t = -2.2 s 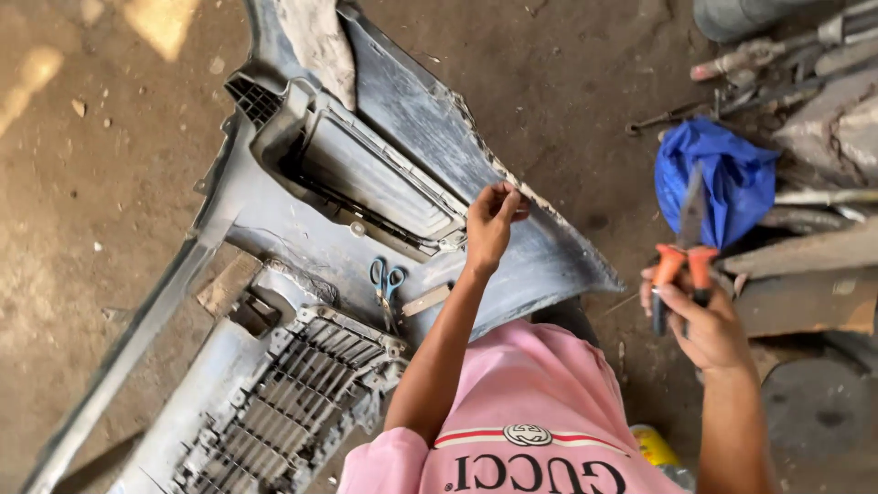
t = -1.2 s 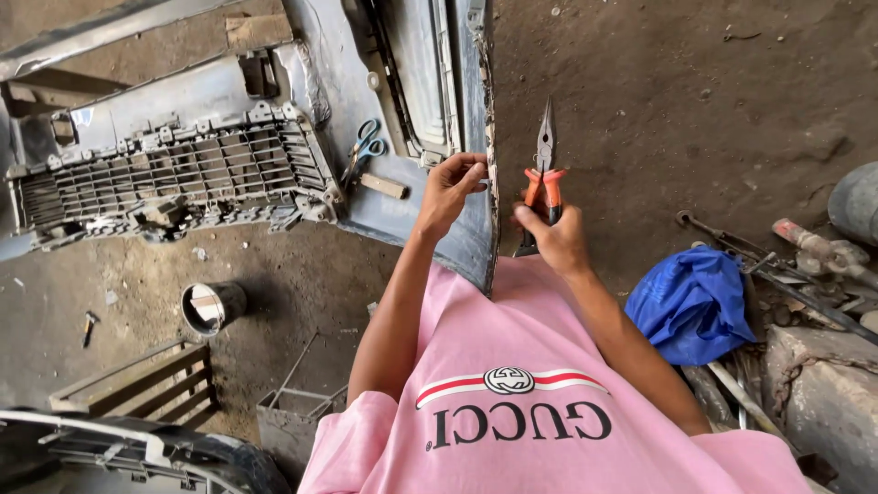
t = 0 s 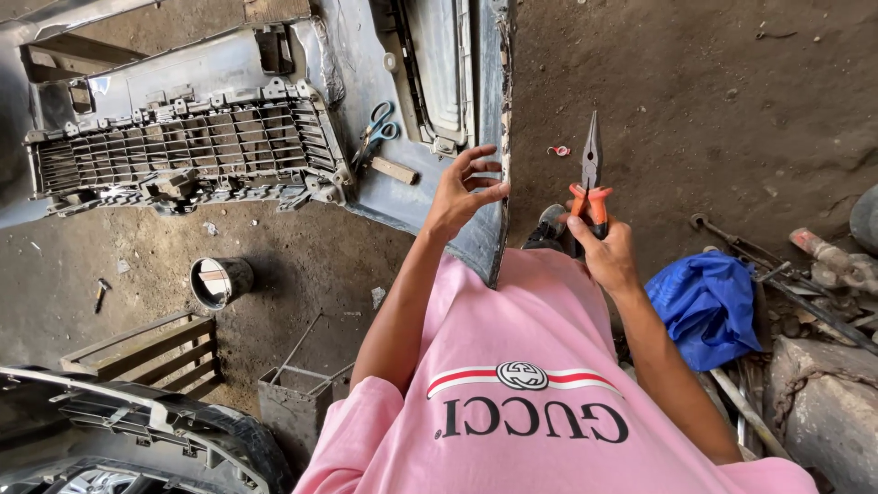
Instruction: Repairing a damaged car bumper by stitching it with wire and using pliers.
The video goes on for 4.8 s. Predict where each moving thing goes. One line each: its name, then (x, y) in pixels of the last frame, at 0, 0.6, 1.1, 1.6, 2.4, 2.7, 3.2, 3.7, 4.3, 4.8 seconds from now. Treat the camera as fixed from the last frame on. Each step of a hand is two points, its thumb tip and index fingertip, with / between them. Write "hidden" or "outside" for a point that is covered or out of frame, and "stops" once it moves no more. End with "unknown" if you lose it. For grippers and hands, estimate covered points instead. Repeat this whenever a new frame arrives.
orange-handled long-nose pliers: (590, 189) (579, 199) (469, 236) (454, 220) (459, 207) (440, 201) (438, 201) (451, 205) (459, 208) (460, 205)
left hand: (506, 187)/(493, 148) (480, 162)/(478, 142) (471, 145)/(478, 145) (465, 142)/(469, 146) (481, 149)/(480, 152) stops
right hand: (572, 218)/(571, 201) (554, 231)/(558, 212) (456, 268)/(468, 249) (438, 246)/(456, 233) (438, 233)/(471, 232) (419, 224)/(462, 212) (415, 231)/(452, 205) (420, 221)/(462, 220) (435, 222)/(448, 222) (435, 218)/(447, 224)

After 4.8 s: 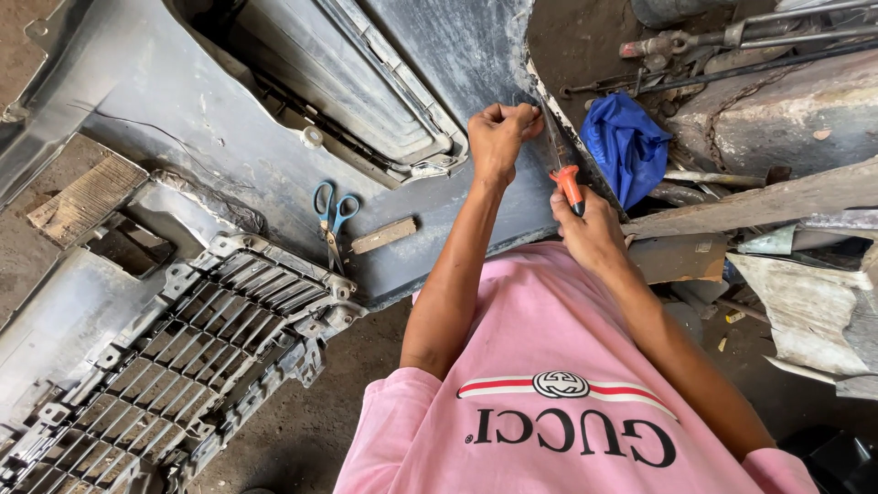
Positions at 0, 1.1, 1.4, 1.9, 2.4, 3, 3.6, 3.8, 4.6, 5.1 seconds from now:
left hand: (529, 107)/(528, 114) (569, 117)/(547, 121) (521, 93)/(517, 92) (531, 112)/(531, 111) (537, 93)/(538, 88) (527, 105)/(525, 101) (557, 114)/(553, 105) (530, 93)/(519, 101) (523, 104)/(519, 122) (518, 85)/(506, 107)

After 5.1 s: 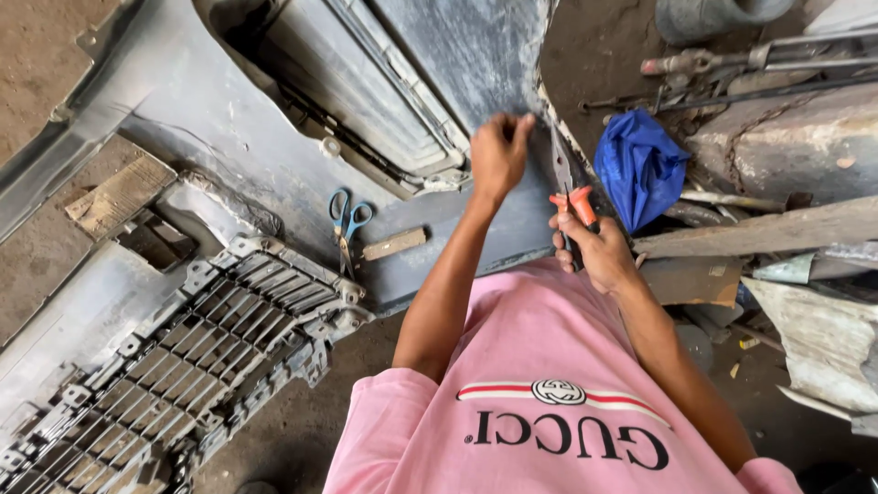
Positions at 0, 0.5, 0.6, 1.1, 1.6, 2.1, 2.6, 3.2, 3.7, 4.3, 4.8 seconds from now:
orange-handled long-nose pliers: (568, 191) (571, 185) (567, 191) (583, 213) (567, 191) (563, 196) (567, 194) (568, 192) (569, 190) (567, 199) (641, 156)
thin stitching wire: (539, 115) (540, 116) (540, 117) (548, 121) (556, 125) (544, 121) (544, 124) (542, 117) (538, 120) (534, 124) (546, 123)
left hand: (532, 109)/(520, 129) (555, 111)/(537, 124) (531, 110)/(517, 130) (613, 152)/(593, 151) (556, 130)/(545, 136) (539, 131)/(538, 129) (536, 129)/(537, 130) (535, 124)/(534, 124) (555, 125)/(553, 123) (508, 146)/(509, 160) (547, 143)/(549, 130)
right hand: (564, 212)/(556, 222) (562, 214)/(555, 225) (562, 214)/(555, 222) (562, 221)/(564, 231) (562, 215)/(553, 224) (564, 216)/(550, 209) (563, 212)/(552, 220) (563, 213)/(553, 222) (562, 212)/(554, 221) (568, 218)/(554, 208) (630, 185)/(620, 166)

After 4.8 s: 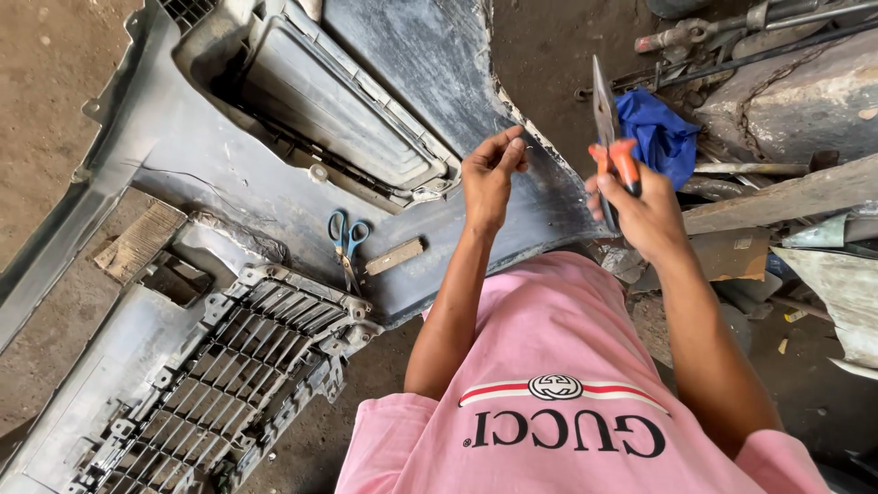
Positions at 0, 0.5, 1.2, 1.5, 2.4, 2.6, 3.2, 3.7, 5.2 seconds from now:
orange-handled long-nose pliers: (610, 144) (549, 97) (544, 101) (545, 101) (549, 82) (548, 85) (587, 115) (595, 119) (593, 121)
thin stitching wire: (516, 123) (523, 133) (525, 130) (528, 131) (535, 123) (542, 126) (584, 160) (605, 173) (607, 175)
left hand: (519, 143)/(521, 130) (527, 147)/(519, 128) (519, 138)/(521, 129) (520, 141)/(522, 131) (527, 124)/(530, 132) (530, 128)/(535, 133) (568, 163)/(572, 168) (595, 182)/(593, 185) (605, 182)/(596, 182)
right hand: (602, 175)/(593, 156) (548, 127)/(542, 105) (546, 135)/(543, 118) (547, 135)/(544, 123) (551, 127)/(542, 96) (558, 133)/(541, 100) (609, 156)/(577, 132) (621, 164)/(588, 138) (617, 168)/(592, 149)

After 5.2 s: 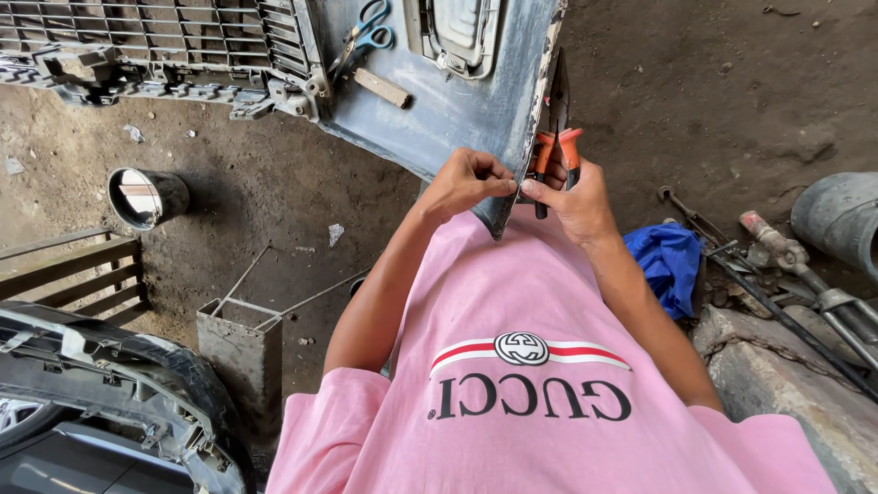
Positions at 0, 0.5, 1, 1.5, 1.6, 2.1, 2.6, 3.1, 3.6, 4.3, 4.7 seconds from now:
orange-handled long-nose pliers: (557, 133) (556, 125) (575, 91) (595, 33) (603, 14) (600, 2) (637, 20) (720, 59) (738, 65) (673, 91) (674, 87)
left hand: (512, 188)/(510, 183) (517, 186)/(509, 183) (519, 187)/(512, 183) (522, 185)/(515, 183) (522, 186)/(515, 185) (521, 184)/(513, 183) (512, 180)/(505, 177) (511, 179)/(502, 175) (509, 179)/(498, 177) (518, 128)/(509, 127) (508, 122)/(505, 132)
right hand: (526, 184)/(534, 155) (529, 184)/(536, 148) (544, 145)/(550, 112) (551, 89)/(567, 59) (553, 71)/(567, 54) (551, 63)/(566, 43) (610, 51)/(609, 32) (722, 77)/(714, 76) (740, 82)/(729, 85) (681, 110)/(679, 116) (678, 106)/(677, 114)

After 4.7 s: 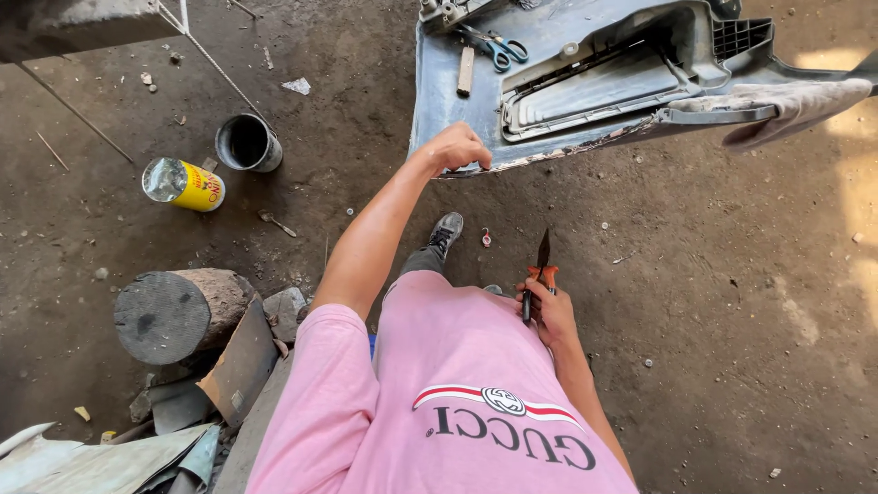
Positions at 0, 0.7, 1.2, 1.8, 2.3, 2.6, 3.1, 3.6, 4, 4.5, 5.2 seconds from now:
orange-handled long-nose pliers: (540, 272) (540, 257) (539, 240) (550, 171) (546, 166) (544, 170) (537, 173) (549, 171) (567, 179) (575, 186) (585, 196)
left hand: (485, 162)/(476, 164) (456, 171)/(456, 166) (455, 174)/(454, 168) (520, 155)/(517, 153) (521, 154)/(520, 153) (517, 161)/(516, 154) (520, 164)/(519, 158) (536, 147)/(544, 141) (612, 135)/(623, 120) (628, 128)/(631, 117) (627, 121)/(639, 107)
right hand: (531, 280)/(524, 286) (530, 266)/(524, 269) (529, 246)/(524, 251) (536, 174)/(532, 174) (537, 161)/(531, 163) (533, 168)/(529, 169) (530, 172)/(527, 172) (534, 177)/(532, 175) (552, 185)/(547, 185) (559, 191)/(556, 192) (568, 205)/(564, 205)

